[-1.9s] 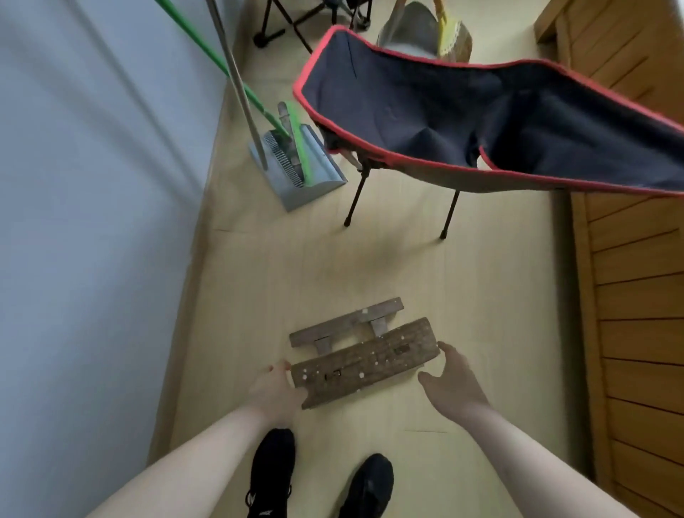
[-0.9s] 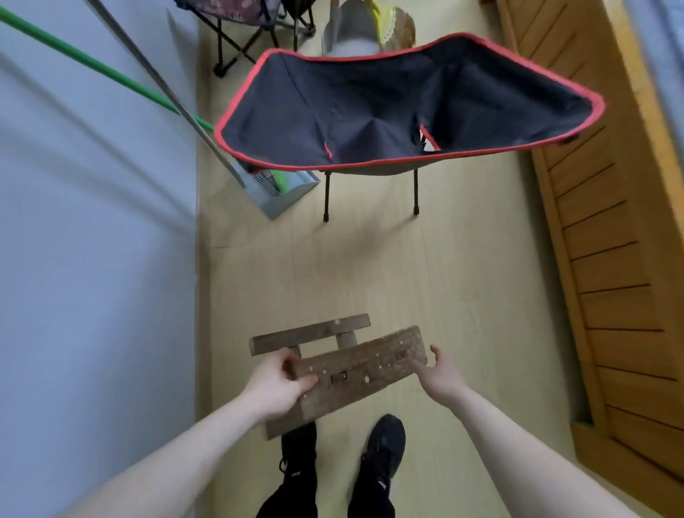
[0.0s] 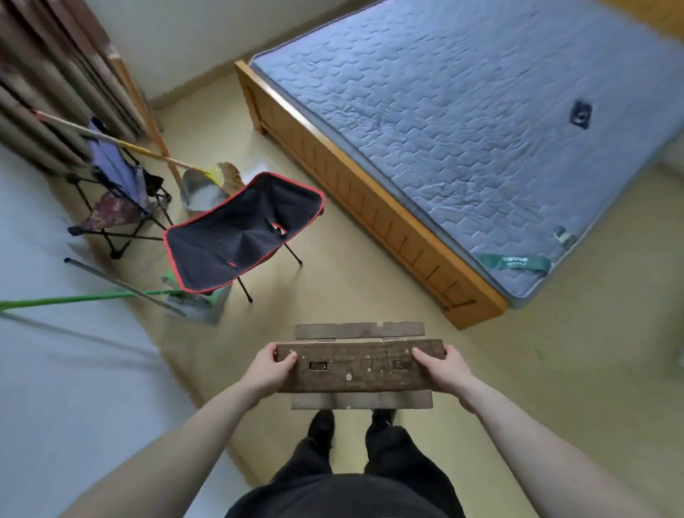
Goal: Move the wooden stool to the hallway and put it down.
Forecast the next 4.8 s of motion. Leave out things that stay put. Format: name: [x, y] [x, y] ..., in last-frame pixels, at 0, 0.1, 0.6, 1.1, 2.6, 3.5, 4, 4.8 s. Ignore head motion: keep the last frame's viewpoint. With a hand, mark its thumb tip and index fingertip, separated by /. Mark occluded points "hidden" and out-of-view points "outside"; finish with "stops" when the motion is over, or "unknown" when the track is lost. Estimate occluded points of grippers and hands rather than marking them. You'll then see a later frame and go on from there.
small wooden stool: [360, 366] [375, 372] [534, 477] outside hidden hidden outside outside
left hand: [295, 352]/[290, 351] [313, 343]/[306, 345] [497, 397]/[473, 379] outside unknown
right hand: [413, 349]/[428, 352] [432, 363]/[448, 370] outside outside unknown

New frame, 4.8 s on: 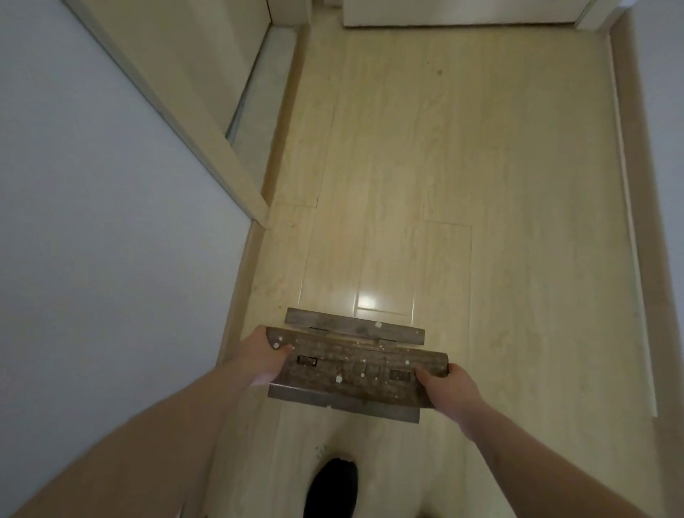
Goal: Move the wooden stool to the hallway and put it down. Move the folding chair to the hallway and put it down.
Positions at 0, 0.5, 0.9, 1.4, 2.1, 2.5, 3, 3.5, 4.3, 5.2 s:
left hand: [292, 343]/[276, 338] [287, 352]/[285, 337] [332, 412]/[363, 366] unknown
right hand: [414, 368]/[423, 374] [410, 369]/[428, 365] [500, 482]/[514, 417] unknown

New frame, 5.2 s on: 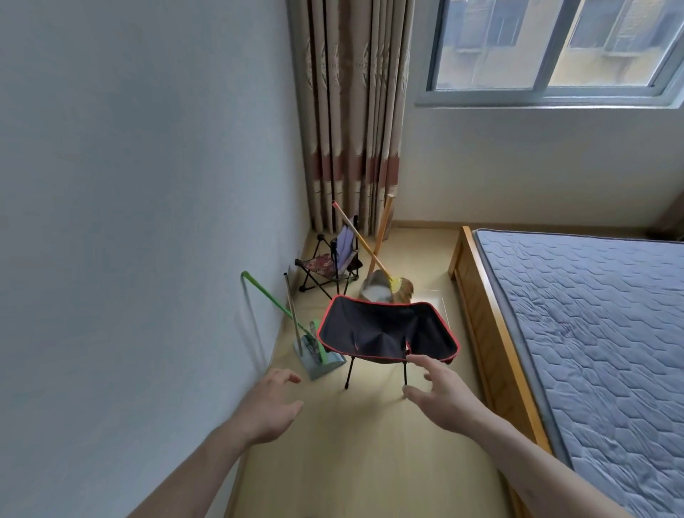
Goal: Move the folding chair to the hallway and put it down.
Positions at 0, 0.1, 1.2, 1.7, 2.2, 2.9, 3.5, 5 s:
black folding chair with red trim: [385, 331] [385, 331] [385, 331] [382, 342] [384, 340] [392, 322] [403, 349] outside
left hand: [302, 402]/[301, 379] [302, 379]/[302, 360] [326, 319]/[315, 319] [334, 333]/[319, 335] [333, 329]/[333, 332] [345, 280]/[346, 283] [344, 284]/[342, 286] outside
right hand: [405, 386]/[407, 354] [401, 367]/[406, 338] [432, 314]/[436, 307] [441, 333]/[452, 330] [447, 342]/[452, 347] [459, 302]/[460, 311] [469, 361]/[466, 367] unknown

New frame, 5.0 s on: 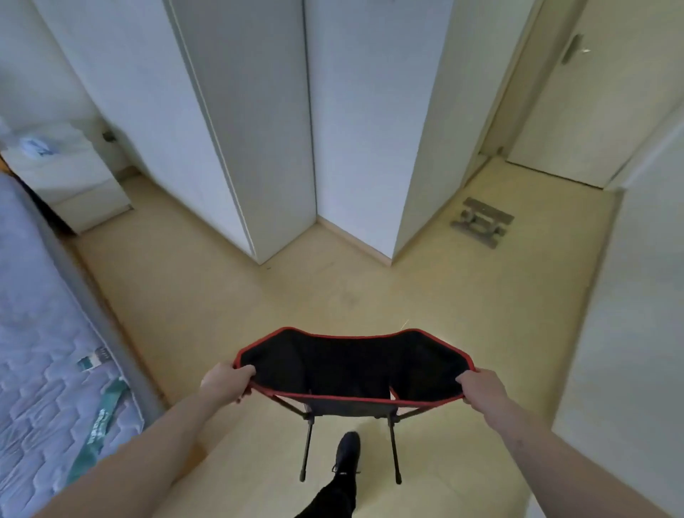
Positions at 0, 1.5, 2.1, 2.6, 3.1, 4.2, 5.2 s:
black folding chair with red trim: [353, 371] [590, 192] [624, 160] [650, 148] [653, 142] [616, 170] [639, 150]
left hand: [250, 372]/[249, 390] [512, 185]/[508, 192] [552, 158]/[552, 162] [579, 152]/[578, 154] [592, 145]/[588, 148] [559, 164]/[552, 170] [647, 175]/[645, 183]
right hand: [465, 389]/[464, 389] [665, 239]/[659, 238] outside/[681, 207] outside outside [638, 223]/[638, 237] [665, 199]/[673, 211]

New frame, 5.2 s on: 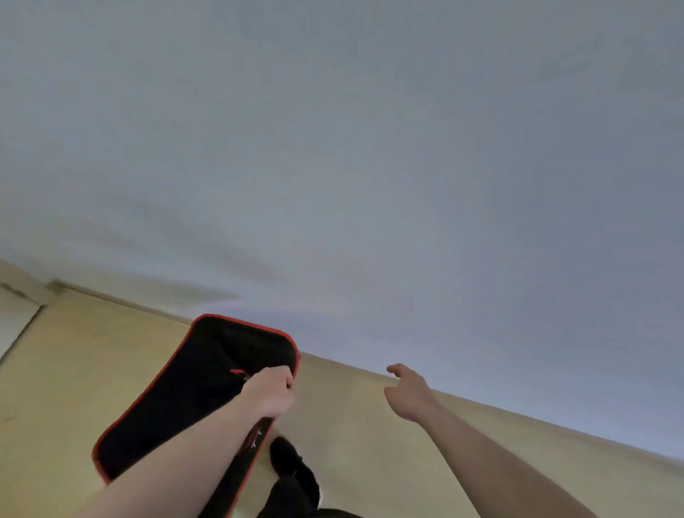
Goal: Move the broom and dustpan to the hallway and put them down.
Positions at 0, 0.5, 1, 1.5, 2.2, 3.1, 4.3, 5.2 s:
left hand: [287, 390]/[293, 385] [563, 466]/[562, 449] outside outside outside outside outside outside
right hand: [394, 392]/[389, 370] outside outside outside outside outside outside outside

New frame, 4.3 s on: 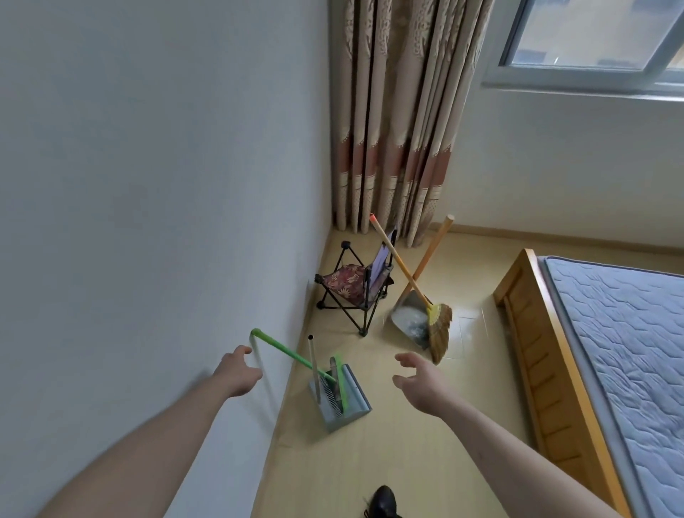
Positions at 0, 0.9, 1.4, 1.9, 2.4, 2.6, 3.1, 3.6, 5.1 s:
green broom: [302, 361] [304, 360] [329, 350] [367, 346] [372, 386] [374, 394] [385, 398] [416, 453] hidden
blue-grey dustpan with metal handle: [340, 397] [340, 397] [340, 397] [340, 397] [340, 397] [323, 398] [323, 396] [358, 411] outside
left hand: [258, 372]/[248, 349] [276, 326]/[258, 318] [319, 305]/[319, 305] [368, 302]/[369, 302] [304, 331]/[302, 315] [288, 345]/[289, 342] [305, 325]/[309, 333] [381, 361]/[379, 365] unknown
right hand: [393, 375]/[395, 354] [374, 314]/[376, 304] [372, 325]/[375, 318] [359, 332]/[378, 314] [379, 332]/[376, 338] [381, 341]/[377, 347] [391, 353]/[387, 355] [441, 432]/[437, 429] unknown

